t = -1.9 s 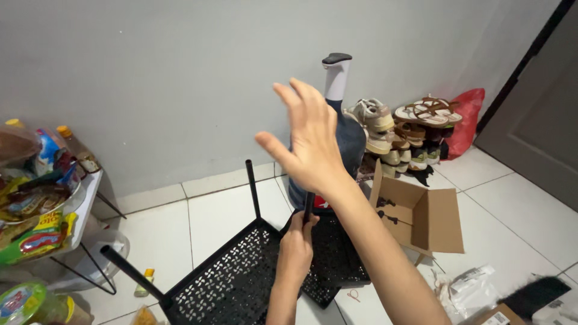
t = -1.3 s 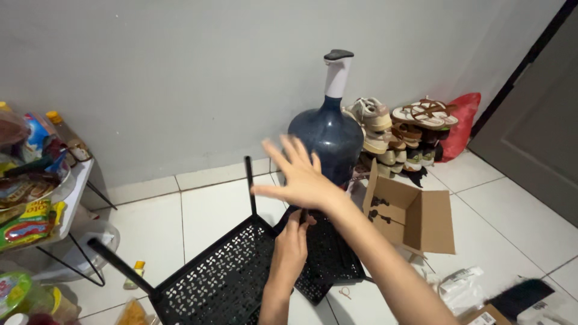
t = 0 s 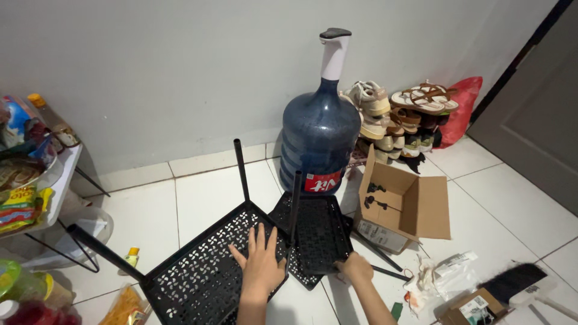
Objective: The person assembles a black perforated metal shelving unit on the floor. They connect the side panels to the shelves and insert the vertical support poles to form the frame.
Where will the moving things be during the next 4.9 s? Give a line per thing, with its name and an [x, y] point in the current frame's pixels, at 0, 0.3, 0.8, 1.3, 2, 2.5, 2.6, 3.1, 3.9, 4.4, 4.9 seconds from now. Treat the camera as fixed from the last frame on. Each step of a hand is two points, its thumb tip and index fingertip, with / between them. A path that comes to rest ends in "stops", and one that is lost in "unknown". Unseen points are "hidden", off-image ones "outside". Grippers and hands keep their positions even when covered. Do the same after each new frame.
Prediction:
black perforated shelving unit: [217, 269] [214, 268] [217, 265] [221, 263] [217, 244] [214, 242] [215, 241] [215, 241] [216, 238] [214, 243] [217, 244]
black support pole: [340, 235] [338, 232] [327, 232] [322, 195] [267, 214] [274, 232] [274, 234] [255, 241] [269, 244] [259, 251] [251, 249]
left hand: [283, 262]/[273, 229] [283, 249]/[268, 224] [236, 276]/[224, 242] [233, 298]/[209, 254] [230, 256]/[209, 241] [226, 254]/[209, 237] [227, 254]/[210, 237] [226, 255]/[208, 238] stops
right hand: [335, 264]/[350, 259] [328, 253]/[338, 242] [320, 248]/[322, 247] [304, 212]/[299, 219] [243, 237]/[238, 256] [252, 238]/[261, 266] [251, 240]/[260, 267] [231, 266]/[243, 271] [248, 235]/[257, 261] [243, 238]/[242, 263] [222, 263]/[252, 275]

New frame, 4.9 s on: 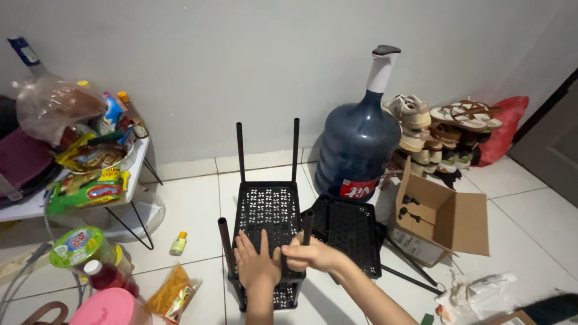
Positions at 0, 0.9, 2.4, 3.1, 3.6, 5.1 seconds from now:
black perforated shelving unit: [268, 233] [266, 231] [269, 233] [272, 244] [264, 254] [263, 244]
black support pole: [305, 238] [310, 240] hidden [279, 272] [279, 272] [228, 263]
left hand: [277, 247]/[261, 230] [277, 248]/[261, 231] [278, 248]/[261, 230] [274, 267]/[266, 239] [254, 264]/[251, 236] [223, 268]/[233, 275]
right hand: [283, 246]/[308, 261] [288, 232]/[297, 253] [281, 190]/[287, 128] [354, 215]/[370, 205] [335, 279]/[335, 271] [318, 225]/[317, 217]

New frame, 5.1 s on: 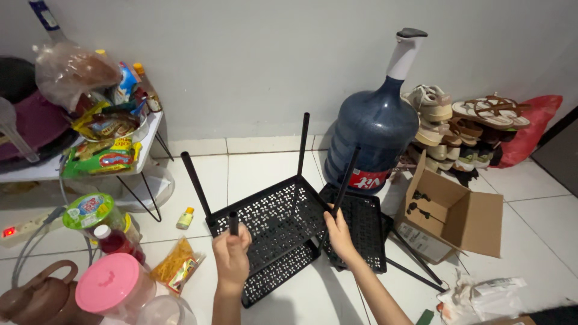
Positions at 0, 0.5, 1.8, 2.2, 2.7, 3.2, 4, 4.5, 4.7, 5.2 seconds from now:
black support pole: [235, 238] [230, 236] [232, 239] [240, 250] [230, 241] [231, 237] [226, 237] [235, 240] [243, 239] [224, 242]
left hand: [230, 242]/[239, 252] [225, 236]/[235, 250] [223, 252]/[233, 247] [230, 248]/[237, 248] [216, 251]/[235, 243] [226, 240]/[233, 239] [227, 237]/[237, 236] [235, 235]/[236, 235] [239, 237]/[241, 237] [238, 241]/[237, 231]
right hand: [327, 213]/[327, 206] [335, 208]/[340, 208] [208, 241]/[229, 264] [220, 235]/[222, 260] [198, 253]/[226, 265] [212, 229]/[227, 254] [211, 251]/[227, 255] [219, 225]/[227, 251] [231, 223]/[229, 247] [234, 211]/[238, 187]

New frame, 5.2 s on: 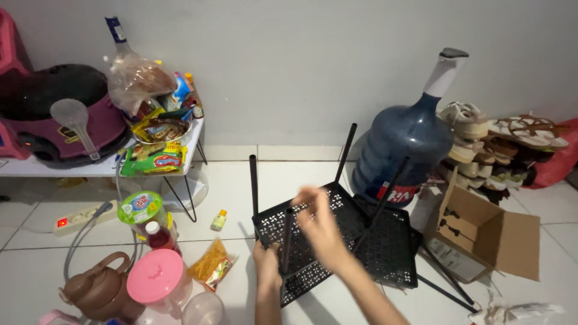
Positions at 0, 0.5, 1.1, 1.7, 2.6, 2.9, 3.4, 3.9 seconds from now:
black perforated shelving unit: [307, 229] [310, 230] [308, 229] [306, 231] [306, 227] [308, 231] [324, 236] [324, 236]
black perforated shelf tray: [387, 246] [387, 246] [387, 246] [387, 246] [387, 246] [387, 246] [383, 240] [415, 225]
left hand: [276, 241]/[274, 232] [277, 244]/[270, 233] [276, 244]/[269, 233] [275, 245]/[273, 234] [276, 246]/[274, 238] [266, 242]/[269, 238] [197, 227]/[186, 221] [432, 261]/[435, 244]
right hand: [298, 211]/[298, 189] [218, 225]/[218, 163] [228, 204]/[235, 150] [277, 154]/[267, 135] [263, 198]/[266, 165] [383, 269]/[385, 268] [395, 255]/[401, 256] [428, 237]/[431, 230]

